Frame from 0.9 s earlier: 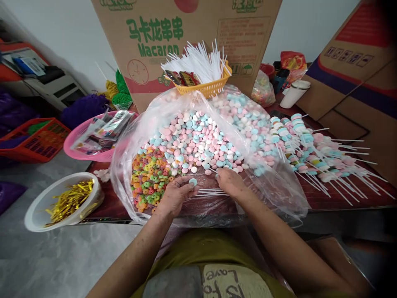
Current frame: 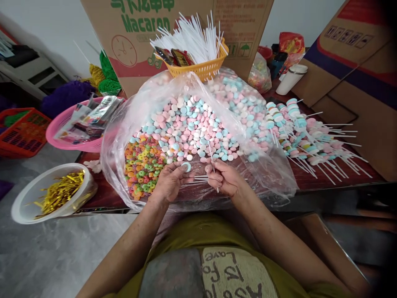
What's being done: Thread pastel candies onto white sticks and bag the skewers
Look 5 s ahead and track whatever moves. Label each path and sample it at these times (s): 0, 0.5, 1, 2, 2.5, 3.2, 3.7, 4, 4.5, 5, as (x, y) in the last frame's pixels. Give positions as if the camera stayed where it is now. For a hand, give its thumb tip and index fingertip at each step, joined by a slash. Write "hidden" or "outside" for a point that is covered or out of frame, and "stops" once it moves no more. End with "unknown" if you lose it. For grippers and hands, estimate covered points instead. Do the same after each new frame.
white stick: (213, 166) (214, 173) (220, 181) (225, 192) (214, 188) (206, 184) (202, 187) stops
blue macaron candy: (186, 167) (202, 179) (192, 172) (191, 172) (194, 177) (201, 181) (196, 184) stops
left hand: (190, 167)/(186, 166) (202, 178)/(203, 171) (197, 173)/(192, 168) (191, 176)/(192, 169) (195, 179)/(195, 172) (164, 168)/(167, 170) (166, 171)/(170, 172) (167, 173)/(172, 172) (178, 175)/(178, 176) (179, 176)/(178, 178)
right hand: (210, 162)/(209, 162) (214, 155)/(210, 148) (226, 186)/(222, 188) (219, 193)/(207, 176) (206, 185)/(202, 180) (208, 184)/(210, 193) (205, 189)/(205, 195) stops

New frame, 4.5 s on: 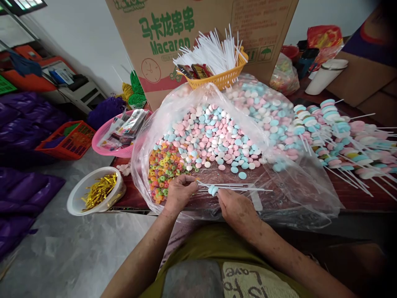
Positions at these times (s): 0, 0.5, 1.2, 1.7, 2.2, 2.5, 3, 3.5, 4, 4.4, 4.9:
white stick: (220, 194) (219, 194) (218, 197) (222, 197) (219, 193) (220, 195) (222, 164) (229, 176) (229, 178) (227, 177) (234, 193)
blue macaron candy: (213, 190) (213, 191) (212, 193) (216, 193) (213, 189) (214, 192) (219, 160) (227, 169) (227, 170) (225, 169) (228, 189)
orange candy ring: (196, 181) (198, 182) (208, 190) (212, 190) (208, 186) (209, 189) (216, 177) (225, 162) (225, 162) (223, 162) (222, 185)
pink macaron candy: hidden hidden hidden hidden hidden hidden hidden (220, 182) (219, 179) (217, 178) (208, 175)
left hand: (196, 182)/(196, 182) (197, 183)/(196, 184) (187, 174)/(188, 177) (187, 176)/(187, 180) (196, 177)/(195, 179) (207, 185)/(205, 182) (209, 166)/(212, 162) (223, 184)/(221, 180) (222, 186)/(219, 179) (220, 184)/(218, 176) (210, 178)/(207, 171)
right hand: (221, 196)/(220, 201) (223, 198)/(221, 202) (218, 196)/(224, 205) (220, 198)/(225, 207) (221, 195)/(221, 203) (223, 199)/(221, 206) (221, 167)/(226, 169) (224, 175)/(227, 182) (223, 179)/(221, 179) (221, 175)/(219, 177) (236, 198)/(235, 207)

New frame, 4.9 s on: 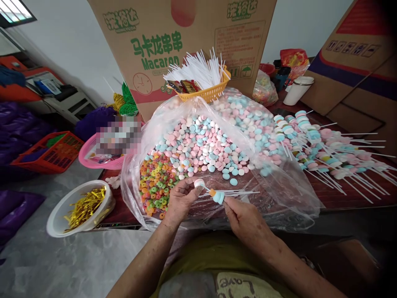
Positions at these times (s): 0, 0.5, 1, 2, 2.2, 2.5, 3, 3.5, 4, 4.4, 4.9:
white stick: (225, 201) (225, 203) (224, 203) (222, 199) (217, 199) (217, 204) (215, 198) (220, 199) stops
blue macaron candy: (219, 197) (219, 199) (219, 199) (216, 197) (212, 195) (213, 199) (210, 193) (215, 195) (214, 200) (216, 198) (216, 197)
pink macaron candy: (199, 184) (200, 185) (200, 184) (209, 190) (204, 187) (208, 192) (203, 186) (207, 190) (206, 194) (208, 191) (207, 191)
left hand: (201, 187)/(198, 181) (203, 189)/(201, 183) (202, 187)/(201, 181) (207, 194)/(203, 178) (198, 180)/(201, 179) (207, 183)/(211, 191) (188, 179)/(191, 180) (195, 181)/(196, 177) (204, 190)/(201, 193) (185, 176)/(189, 177) (191, 182)/(192, 184)
right hand: (226, 205)/(226, 215) (230, 208)/(228, 215) (230, 209)/(229, 215) (221, 201)/(224, 212) (219, 204)/(223, 215) (215, 207)/(219, 220) (214, 198)/(222, 210) (221, 201)/(222, 211) (223, 207)/(222, 216) (220, 202)/(225, 213) (222, 204)/(225, 214)

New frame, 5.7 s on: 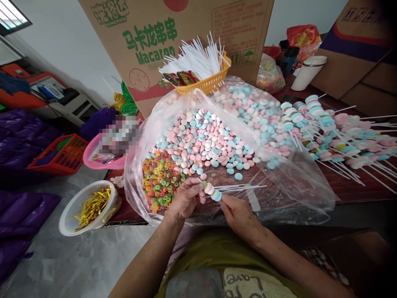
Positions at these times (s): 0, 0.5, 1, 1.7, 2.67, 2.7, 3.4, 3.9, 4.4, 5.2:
white stick: (221, 199) (216, 165) (237, 176) (237, 176) (235, 200) (235, 200) (227, 195) (231, 190) (223, 188) (223, 197)
blue macaron candy: (216, 195) (213, 160) (234, 169) (236, 168) (229, 194) (229, 194) (222, 189) (226, 183) (218, 183) (219, 191)
orange candy ring: (212, 192) hidden hidden (234, 161) (224, 189) (224, 189) (218, 185) (222, 178) (213, 179) (215, 187)
pink macaron candy: (209, 190) (219, 175) (229, 160) (234, 155) (219, 185) (219, 185) (214, 181) (218, 174) (211, 176) (211, 183)
green candy ring: (204, 185) (215, 169) (225, 155) (234, 148) (213, 180) (213, 179) (209, 176) (214, 170) hidden hidden
blue macaron candy: hidden hidden (230, 178) (225, 177) (208, 173) (208, 173) (208, 171) (211, 166) (205, 169) (205, 176)
left hand: (202, 184)/(201, 183) (203, 179)/(201, 181) (207, 178)/(207, 176) (228, 183)/(224, 175) (207, 181)/(207, 170) (207, 181)/(207, 170) (208, 158)/(212, 167) (201, 154)/(213, 155) (194, 156)/(206, 159) (179, 153)/(208, 167)
right hand: (222, 201)/(226, 211) (214, 166)/(218, 168) (227, 177)/(231, 180) (225, 176)/(229, 179) (234, 203)/(241, 215) (234, 202)/(240, 215) (228, 198)/(231, 208) (229, 191)/(233, 204) (224, 191)/(229, 204) (222, 198)/(230, 215)

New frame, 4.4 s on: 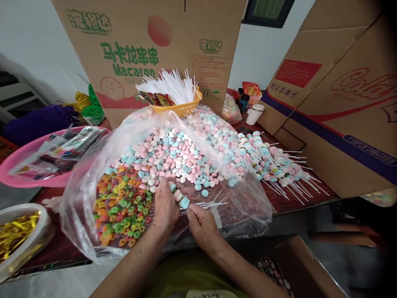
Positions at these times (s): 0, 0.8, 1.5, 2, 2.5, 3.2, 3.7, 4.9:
white stick: (189, 208) (188, 218) (187, 223) (187, 221) (187, 219) (187, 221) (187, 222) hidden
blue macaron candy: (184, 203) (184, 211) (182, 217) (182, 215) (183, 214) (182, 215) (183, 216) hidden
orange candy ring: (181, 199) (181, 207) (178, 212) (178, 211) (178, 210) (178, 211) (180, 211) hidden
pink macaron candy: (178, 195) (178, 203) (174, 208) (173, 207) (174, 206) (174, 206) (176, 206) hidden
blue macaron candy: (172, 188) (173, 195) (166, 198) (165, 198) (165, 198) (167, 198) (169, 197) hidden
pink macaron candy: hidden (161, 192) (154, 189) (150, 188) (160, 194) (164, 194) (166, 193) hidden
left hand: (163, 175)/(175, 177) (146, 172)/(174, 187) (144, 178)/(155, 196) (146, 173)/(153, 183) (161, 178)/(164, 183) (158, 183)/(169, 194) (147, 174)/(168, 175) (179, 203)/(178, 202)
right hand: (189, 210)/(193, 224) (187, 219)/(193, 237) (186, 226)/(192, 240) (187, 224)/(193, 236) stops

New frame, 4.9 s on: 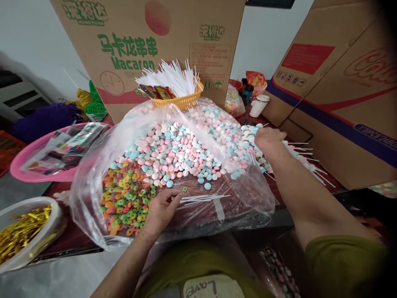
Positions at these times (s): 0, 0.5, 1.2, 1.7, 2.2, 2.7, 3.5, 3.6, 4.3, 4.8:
white stick: hidden hidden hidden (201, 176) (193, 187) (190, 202) (195, 204) (194, 204) (185, 216) (185, 218)
blue macaron candy: hidden hidden (187, 183) (188, 185) (170, 186) (168, 186) (180, 193) (190, 200) (180, 212) (180, 214)
left hand: (182, 194)/(181, 194) (201, 183)/(202, 187) (183, 181)/(182, 179) (191, 190)/(190, 183) (172, 189)/(169, 183) (173, 189)/(169, 181) (184, 201)/(185, 192) (188, 206)/(191, 195) (151, 204)/(153, 203) (154, 205)/(154, 203)

